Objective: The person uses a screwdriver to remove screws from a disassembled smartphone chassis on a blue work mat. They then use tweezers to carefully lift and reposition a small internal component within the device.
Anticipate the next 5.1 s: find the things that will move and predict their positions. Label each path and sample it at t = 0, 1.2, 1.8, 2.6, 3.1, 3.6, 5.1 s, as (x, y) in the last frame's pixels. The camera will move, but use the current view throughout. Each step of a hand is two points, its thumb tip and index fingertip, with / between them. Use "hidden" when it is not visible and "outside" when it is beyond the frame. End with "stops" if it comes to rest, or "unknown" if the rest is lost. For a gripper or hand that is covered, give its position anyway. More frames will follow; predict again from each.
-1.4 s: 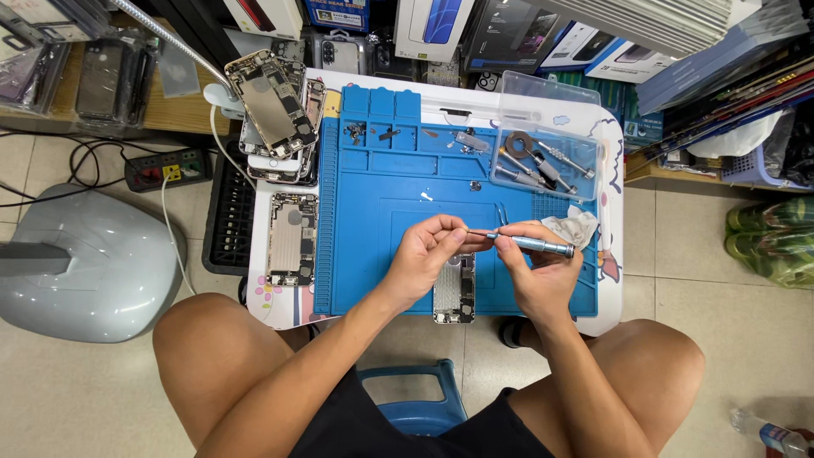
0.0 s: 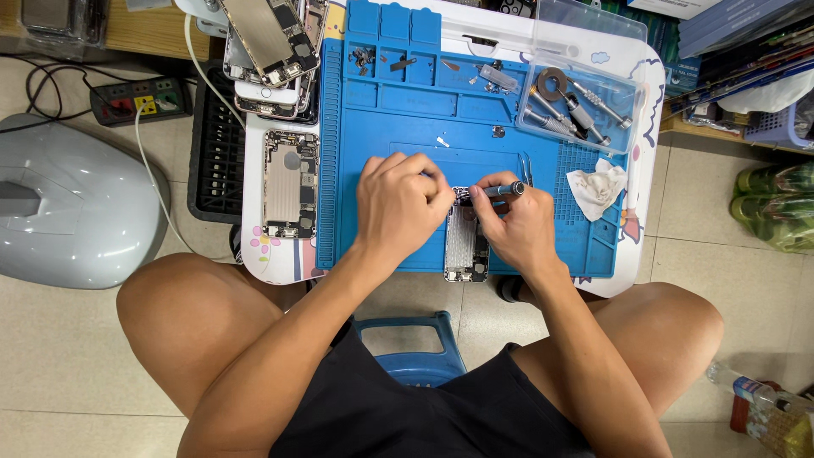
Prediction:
left hand: (434, 179)/(431, 214) (449, 216)/(450, 191) stops
right hand: (476, 187)/(480, 191) (466, 186)/(490, 155) (478, 187)/(482, 186) (471, 178)/(477, 180) (472, 180)/(468, 163) (469, 181)/(475, 179) (468, 182)/(477, 187)

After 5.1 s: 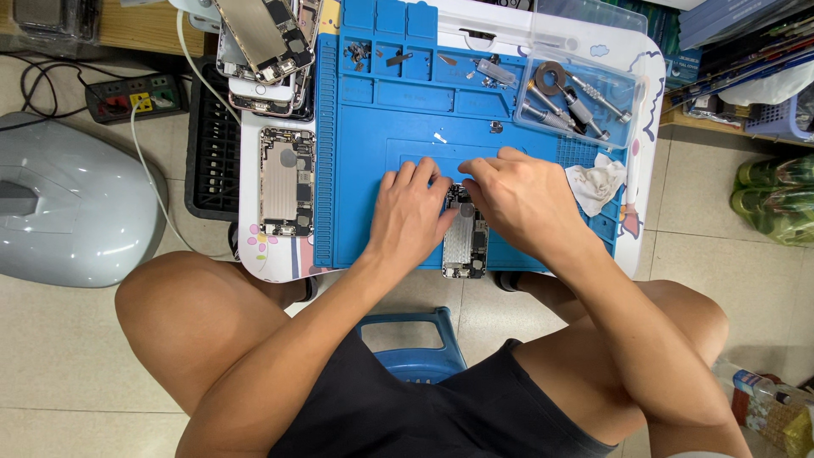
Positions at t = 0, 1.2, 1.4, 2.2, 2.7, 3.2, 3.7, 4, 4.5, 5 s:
blue and silver precision screwdriver: hidden (576, 191) (574, 189) (546, 191) stops
opened silver smartphone chassis: (464, 233) (464, 233) (464, 233) (464, 233) (464, 233) (464, 233) (468, 228) (472, 224) (476, 215) (478, 222)
left hand: (453, 213)/(445, 189) (455, 210)/(456, 194) (456, 208)/(458, 193) (455, 203)/(459, 193) (456, 199)/(458, 191) (469, 233)/(463, 195) (464, 279)/(474, 194) (468, 276)/(483, 196) (484, 269)/(487, 175) (467, 199)/(465, 159)
right hand: (469, 179)/(479, 184) (575, 177)/(577, 171) (556, 178)/(567, 176) (528, 179)/(534, 182) stops

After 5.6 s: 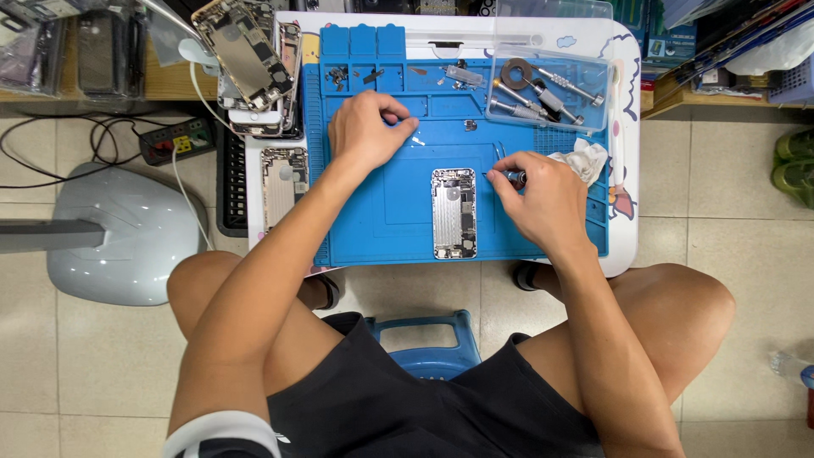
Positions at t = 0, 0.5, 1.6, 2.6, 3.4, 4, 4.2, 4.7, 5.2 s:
blue and silver precision screwdriver: (511, 177) (510, 172) (510, 175) (511, 172) (525, 151) (500, 172) (500, 168) (499, 168) (521, 149)
left hand: (409, 128)/(406, 121) (411, 136)/(405, 120) (412, 121)/(410, 118) (408, 118)/(411, 124) (412, 163)/(424, 164) (439, 168)/(453, 170) (441, 165)/(455, 167) (443, 168)/(455, 168) (443, 184)/(431, 154)
right hand: (495, 172)/(497, 170) (490, 168)/(493, 168) (491, 168)/(493, 167) (493, 171)/(501, 166) (502, 137)/(496, 148) (473, 162)/(479, 166) (475, 159)/(481, 163) (473, 160)/(477, 163) (492, 139)/(494, 146)

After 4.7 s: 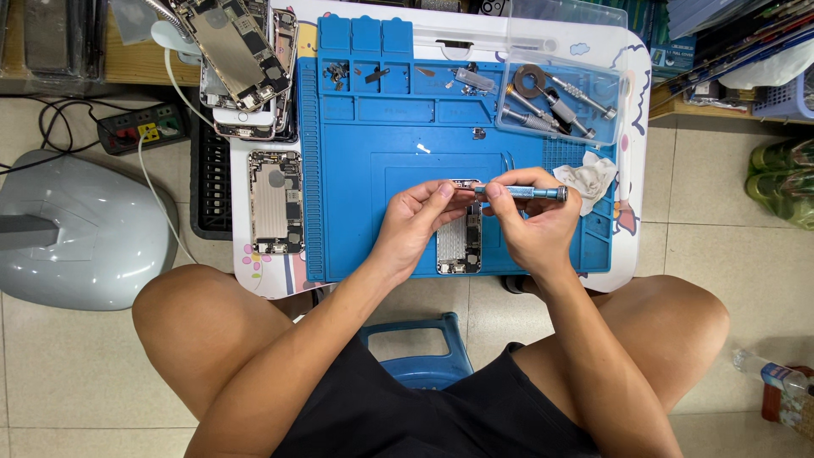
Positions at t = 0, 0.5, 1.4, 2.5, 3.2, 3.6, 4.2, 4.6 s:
blue and silver precision screwdriver: (518, 192) (542, 173) (507, 168) (475, 172) (469, 179) (463, 170) hidden hidden
left hand: (453, 185)/(464, 185) (452, 202)/(439, 168) (439, 214)/(425, 190) (448, 238)/(441, 204) stops
right hand: (491, 182)/(494, 185) (513, 161)/(512, 167) (479, 162)/(482, 167) (449, 171)/(456, 177) (442, 174)/(449, 176) (450, 165)/(456, 154) (447, 164)/(442, 162) (450, 171)/(449, 172)

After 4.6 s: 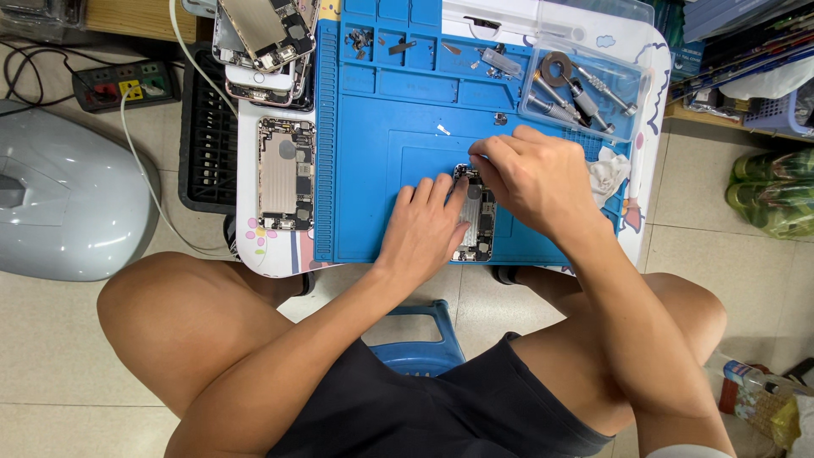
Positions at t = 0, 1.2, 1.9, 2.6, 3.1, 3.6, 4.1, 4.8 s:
right hand: (482, 153)/(480, 154) (481, 154)/(472, 142) (478, 152)/(473, 138) (485, 149)/(483, 155) (477, 150)/(479, 156) (479, 155)/(483, 159) (478, 151)/(482, 143) (561, 188)/(571, 182)

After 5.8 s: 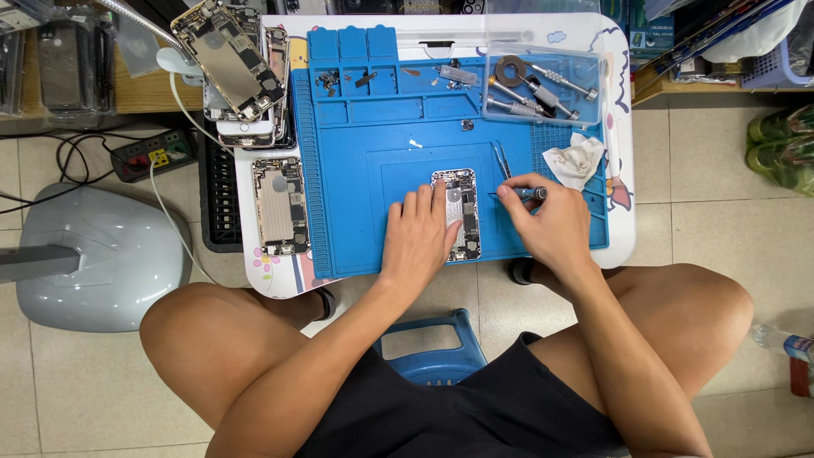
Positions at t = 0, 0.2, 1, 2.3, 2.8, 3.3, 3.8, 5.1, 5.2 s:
blue and silver precision screwdriver: (525, 193) (521, 191) (518, 186) (512, 171) (510, 171) (507, 169) (516, 161) (505, 166) (504, 166)
left hand: (459, 226)/(439, 183) (459, 224)/(441, 181) (458, 225)/(439, 177) (402, 127)/(400, 126) (400, 127)/(399, 124) (404, 128)/(402, 130) (406, 127)/(401, 130) (441, 166)/(448, 168) (442, 167)/(449, 168)
right hand: (503, 187)/(504, 186) (500, 189)/(500, 187) (498, 182)/(492, 181) (491, 167)/(485, 169) (490, 168)/(485, 170) (487, 167)/(482, 170) (493, 154)/(490, 159) (476, 160)/(481, 161) (477, 160)/(481, 162)

